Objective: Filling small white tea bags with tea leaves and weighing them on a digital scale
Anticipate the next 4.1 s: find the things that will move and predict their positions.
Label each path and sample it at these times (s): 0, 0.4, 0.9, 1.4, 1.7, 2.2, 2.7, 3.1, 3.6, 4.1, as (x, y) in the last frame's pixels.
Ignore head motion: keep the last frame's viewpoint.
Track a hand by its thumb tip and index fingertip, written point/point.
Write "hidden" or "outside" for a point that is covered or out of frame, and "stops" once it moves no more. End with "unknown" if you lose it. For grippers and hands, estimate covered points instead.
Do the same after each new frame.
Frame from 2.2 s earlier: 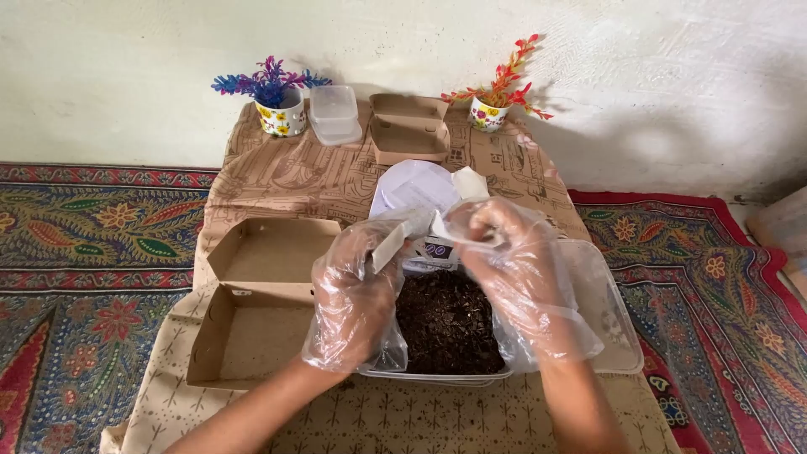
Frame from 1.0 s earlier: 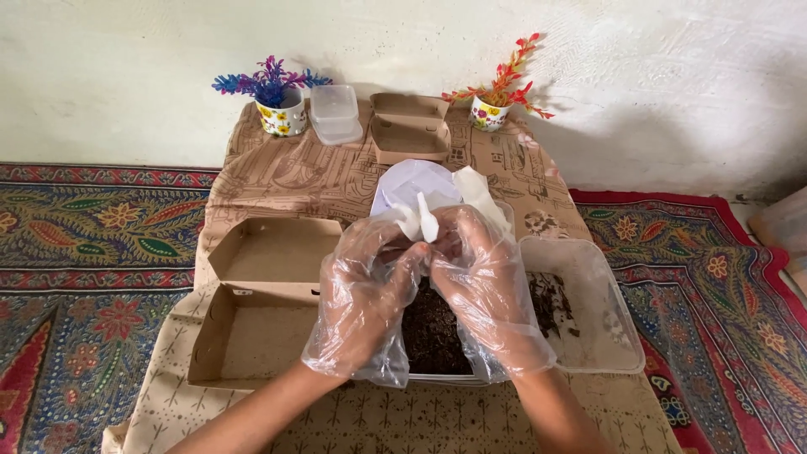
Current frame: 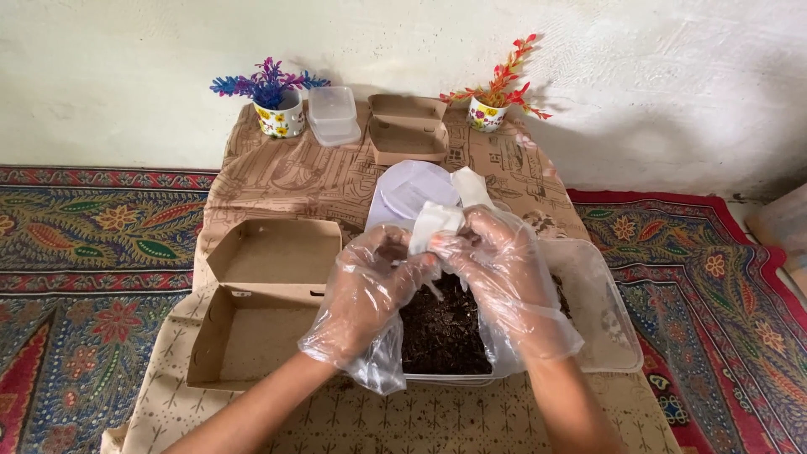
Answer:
filled white tea bag: (434, 227) (438, 237) (474, 211) (405, 174) (397, 177) (401, 178) (395, 176) (396, 175) (396, 164) (397, 164)
left hand: (408, 260)/(424, 253) (438, 266)/(432, 265) (447, 305)/(462, 297) (474, 364)/(482, 351) (476, 363)/(482, 347) (475, 358)/(484, 349) (477, 356)/(472, 356) (477, 355)/(472, 357) (478, 358)/(476, 358) (471, 359)/(475, 358)
right hand: (413, 247)/(425, 235) (426, 261)/(441, 226) (480, 222)/(471, 205) (432, 156)/(424, 139) (393, 194)/(425, 160) (436, 193)/(414, 180) (405, 201)/(414, 186) (417, 178)/(410, 177) (415, 145)/(412, 150) (404, 167)/(408, 138)

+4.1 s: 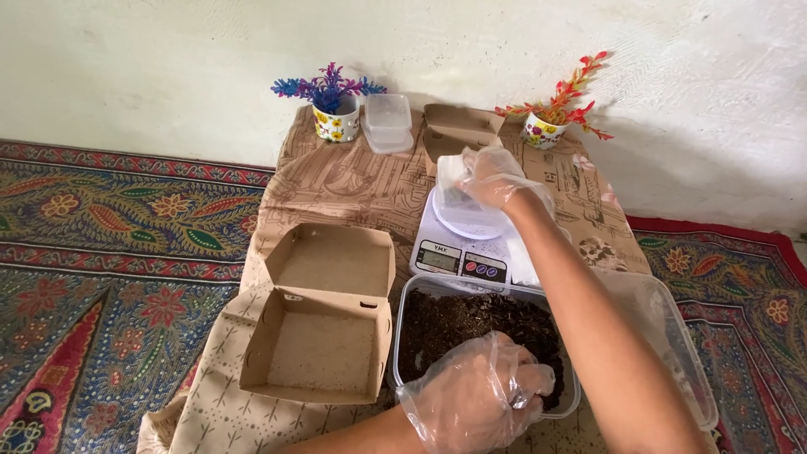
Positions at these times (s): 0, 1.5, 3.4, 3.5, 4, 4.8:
filled white tea bag: (451, 178) (443, 185) (513, 182) stops
empty white tea bag: hidden hidden (562, 231) (574, 238) (548, 225) (537, 243)
left hand: (528, 396)/(534, 397) (501, 369)/(484, 385) (543, 266)/(565, 223) (544, 248)/(594, 191) (529, 219)/(530, 207) (562, 197)/(543, 154)
right hand: (457, 181)/(462, 152) (481, 194)/(492, 195) (566, 238)/(557, 235) (565, 222)/(560, 225) (614, 209)/(606, 169) (523, 206)/(532, 197)

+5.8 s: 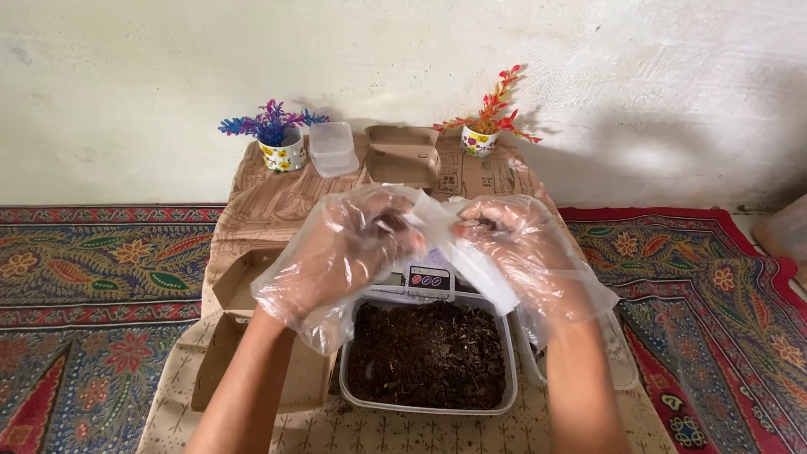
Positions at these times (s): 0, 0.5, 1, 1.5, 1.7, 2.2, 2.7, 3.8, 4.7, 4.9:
empty white tea bag: (467, 256) (456, 276) (454, 273) (422, 234) (417, 232) (423, 229) (427, 227) (391, 224) (433, 242) (433, 245)
left hand: (423, 236)/(422, 242) (408, 237)/(402, 252) (415, 247)/(402, 252) (377, 218)/(362, 222) (371, 210)/(358, 220) (368, 192)/(349, 199) (386, 211)/(372, 201) (363, 199)/(340, 161) (417, 246)/(418, 204) (431, 250)/(429, 207)
right hand: (453, 234)/(453, 238) (431, 256)/(436, 249) (443, 235)/(434, 222) (451, 266)/(450, 250) (457, 260)/(447, 260) (560, 278)/(465, 200) (447, 254)/(447, 195) (437, 287)/(434, 252) (422, 228)/(446, 220) (419, 225)/(439, 227)

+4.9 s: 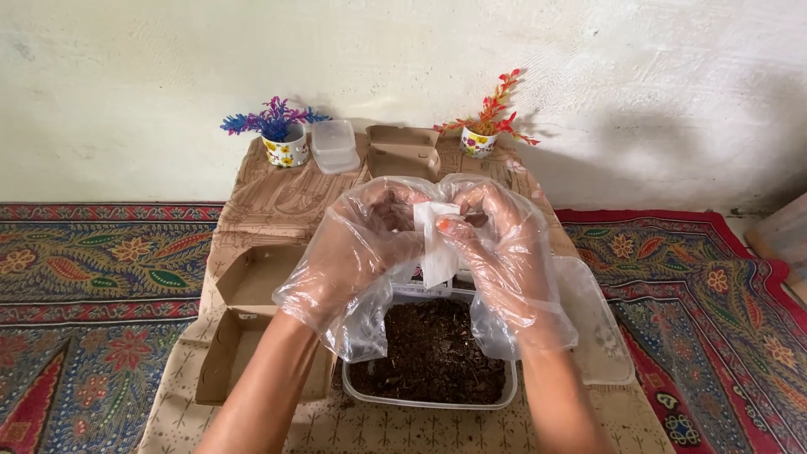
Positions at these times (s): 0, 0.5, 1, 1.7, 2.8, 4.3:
empty white tea bag: (436, 241) (435, 241) (434, 243) (410, 215) (459, 208) (446, 206)
left hand: (434, 246)/(432, 204) (431, 246)/(434, 207) (411, 216)/(420, 211) (387, 195)/(392, 187) (416, 210)/(417, 204) (436, 225)/(436, 224)
right hand: (424, 220)/(443, 223) (433, 222)/(452, 219) (425, 225)/(449, 211) (412, 257)/(422, 231) (459, 216)/(470, 203) (453, 245)/(456, 210)

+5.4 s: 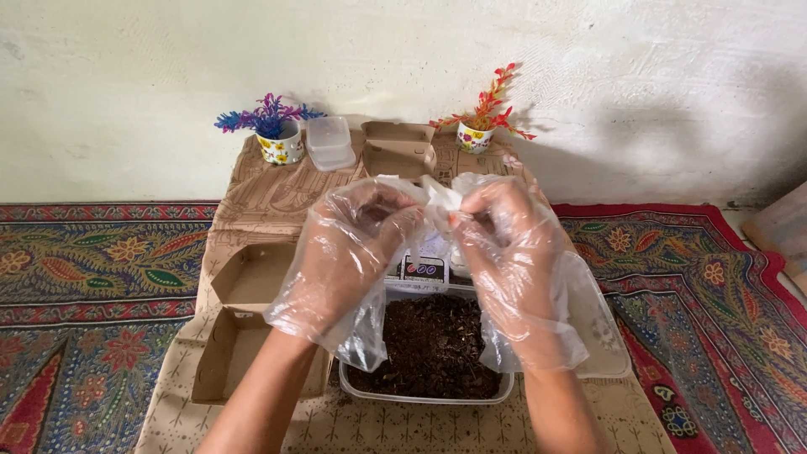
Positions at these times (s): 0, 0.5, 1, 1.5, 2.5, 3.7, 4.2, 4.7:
empty white tea bag: (440, 204) (431, 208) (441, 209) (446, 209) (433, 224) (409, 269) (398, 261) (390, 254)
left hand: (425, 204)/(419, 206) (411, 222)/(414, 195) (418, 215)/(429, 195) (425, 226)/(434, 200) (399, 241)/(432, 228) (378, 275)/(406, 273) (375, 270)/(395, 263) (365, 260)/(387, 253)
right hand: (448, 220)/(460, 214) (464, 225)/(460, 206) (475, 229)/(481, 194) (467, 240)/(479, 202) (460, 250)/(458, 210) (443, 270)/(426, 259) (466, 263)/(432, 259) (392, 299)/(370, 306)

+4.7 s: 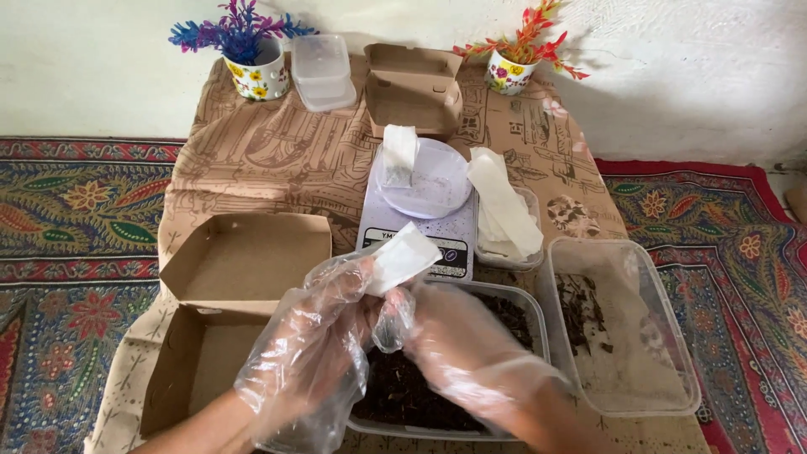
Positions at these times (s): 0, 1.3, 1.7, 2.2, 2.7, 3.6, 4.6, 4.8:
empty white tea bag: (402, 259) (387, 254) (382, 249) (377, 247) (375, 248) (375, 256) (392, 268) (439, 304)
pinch of dark tea leaves: hidden hidden hidden hidden hidden hidden (471, 316) (528, 305)
left hand: (367, 272)/(398, 253) (356, 266)/(393, 245) (347, 257)/(381, 248) (344, 259)/(369, 252) (343, 259)/(369, 249) (328, 273)/(360, 272) (353, 273)/(385, 283) (388, 306)/(415, 304)
right hand: (401, 302)/(371, 301) (442, 345)/(456, 348) (425, 353)/(439, 379) (377, 385)/(356, 385) (388, 307)/(397, 325) (365, 333)/(351, 341) (450, 348)/(435, 321) (503, 336)/(493, 308)

